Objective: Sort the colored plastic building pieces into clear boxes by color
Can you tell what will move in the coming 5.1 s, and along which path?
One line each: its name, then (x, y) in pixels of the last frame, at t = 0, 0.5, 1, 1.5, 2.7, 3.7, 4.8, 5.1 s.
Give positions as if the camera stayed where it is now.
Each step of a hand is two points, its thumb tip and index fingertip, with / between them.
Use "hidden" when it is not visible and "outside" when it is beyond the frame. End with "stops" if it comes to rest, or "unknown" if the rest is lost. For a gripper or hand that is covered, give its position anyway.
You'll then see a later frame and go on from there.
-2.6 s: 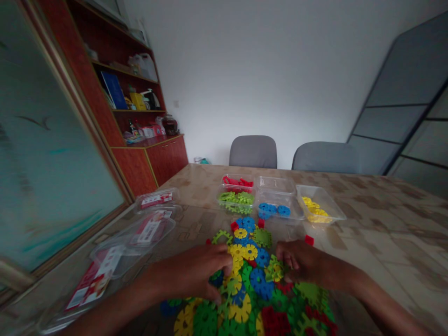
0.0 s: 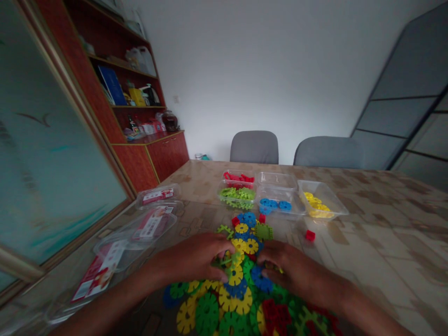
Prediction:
bunch of blue snowflake discs: (261, 277) (264, 279) (266, 280) (268, 285) (282, 263) (279, 284) (278, 226) (280, 231)
left hand: (228, 282)/(233, 262) (223, 286)/(231, 264) (220, 276)/(231, 256) (228, 300)/(247, 269) (225, 262)/(225, 268) (209, 238)/(216, 241) (218, 255)/(221, 254) (220, 253)/(224, 252)
right hand: (265, 277)/(258, 274) (274, 283)/(268, 273) (272, 278)/(269, 279) (273, 296)/(267, 276) (283, 262)/(273, 262) (287, 296)/(279, 286) (276, 222)/(280, 229) (276, 231)/(283, 237)

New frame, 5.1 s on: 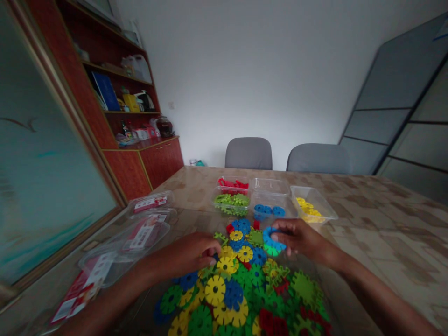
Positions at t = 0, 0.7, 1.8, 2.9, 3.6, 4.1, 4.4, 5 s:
bunch of blue snowflake discs: (273, 237) (282, 201) (278, 214) (278, 214) hidden hidden hidden hidden
left hand: (213, 262)/(218, 260) (209, 250)/(215, 248) (198, 261)/(207, 243) (218, 276)/(219, 278) (224, 265)/(236, 266) (220, 267)/(233, 268) (216, 268)/(229, 268) (224, 295)/(241, 273)
right hand: (269, 237)/(276, 243) (280, 197)/(286, 205) unknown

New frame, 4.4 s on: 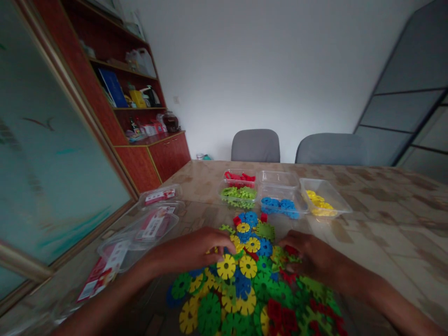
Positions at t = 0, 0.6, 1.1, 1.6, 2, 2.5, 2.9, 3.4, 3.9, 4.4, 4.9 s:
left hand: (225, 259)/(237, 259) (233, 285)/(249, 264) (217, 278)/(233, 256) (227, 263)/(242, 252) (219, 272)/(234, 252) (209, 335)/(219, 298) (217, 301)/(228, 283) outside/(243, 335) outside/(244, 327) outside/(251, 321) outside/(248, 317)
right hand: (288, 264)/(278, 254) (276, 256)/(264, 251) (270, 306)/(243, 274) (279, 263)/(267, 267) (280, 252)/(272, 256) (289, 311)/(263, 280) (282, 295)/(266, 278) (287, 298)/(281, 296) (287, 304)/(268, 278) (289, 306)/(279, 281) (286, 301)/(272, 284)

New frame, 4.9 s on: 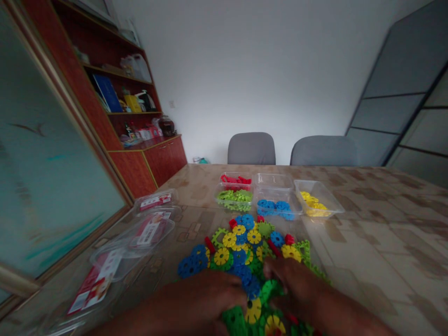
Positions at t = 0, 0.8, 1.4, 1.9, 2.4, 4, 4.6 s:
bunch of green snowflake discs: (267, 290) (256, 265) (278, 204) (268, 187) stops
left hand: outside/(245, 321) (245, 279)/(244, 264) (237, 248)/(242, 233) (227, 239)/(234, 232) (222, 245)/(230, 238) (217, 290)/(234, 269) (228, 286)/(247, 258)
right hand: (283, 303)/(269, 286) (253, 279)/(256, 273) (279, 203)/(279, 201) (282, 176)/(281, 176) (303, 249)/(296, 246) (279, 284)/(266, 280) (282, 290)/(267, 278)

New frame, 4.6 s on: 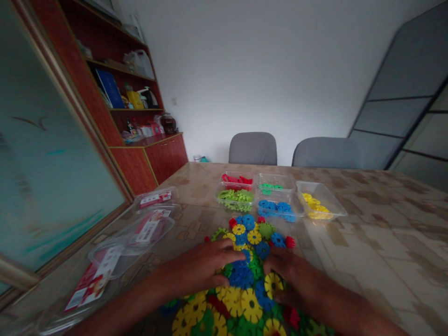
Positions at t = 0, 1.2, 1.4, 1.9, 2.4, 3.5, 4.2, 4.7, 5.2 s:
bunch of yellow snowflake discs: (273, 284) (259, 302) (259, 302) (260, 302) (258, 306) (300, 211) (313, 201) stops
right hand: (282, 293)/(268, 280) (266, 313)/(254, 300) (264, 315)/(244, 290) (271, 311)/(261, 297) (264, 311)/(259, 307) (303, 214)/(304, 211) (301, 223)/(295, 222) (268, 264)/(253, 251) (284, 233)/(273, 233)

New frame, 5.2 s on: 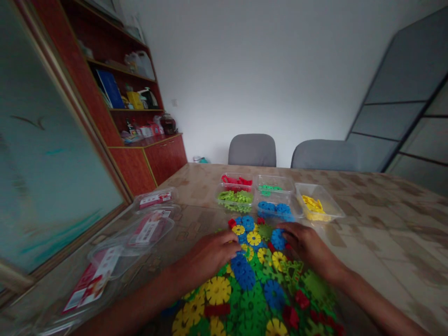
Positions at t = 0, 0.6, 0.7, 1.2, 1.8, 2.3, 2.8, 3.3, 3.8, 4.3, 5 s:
bunch of blue snowflake discs: (279, 239) (281, 241) (281, 241) (280, 246) (266, 285) (268, 290) (261, 291) (278, 298) (280, 306) (273, 272) (288, 198)
small bunch of blue snowflake discs: hidden (196, 258) (196, 258) (198, 261) (200, 264) (201, 264) (193, 278) (194, 275) (193, 277) (209, 256) (263, 191)
left hand: (239, 256)/(243, 261) (189, 254)/(189, 253) (185, 263)/(194, 253) (190, 268)/(195, 257) (200, 282)/(205, 260) (200, 268)/(202, 259) (191, 294)/(201, 271) (196, 285)/(203, 271) (203, 288)/(202, 275) (211, 263)/(210, 256) (268, 196)/(262, 191)
right hand: (284, 234)/(272, 234) (283, 244)/(276, 234) (283, 245)/(276, 237) (278, 243)/(286, 248) (284, 305)/(271, 288) (284, 306)/(261, 275) (267, 304)/(253, 289) (296, 308)/(273, 285) (296, 318)/(279, 295) (276, 272)/(277, 272) (288, 196)/(291, 197)

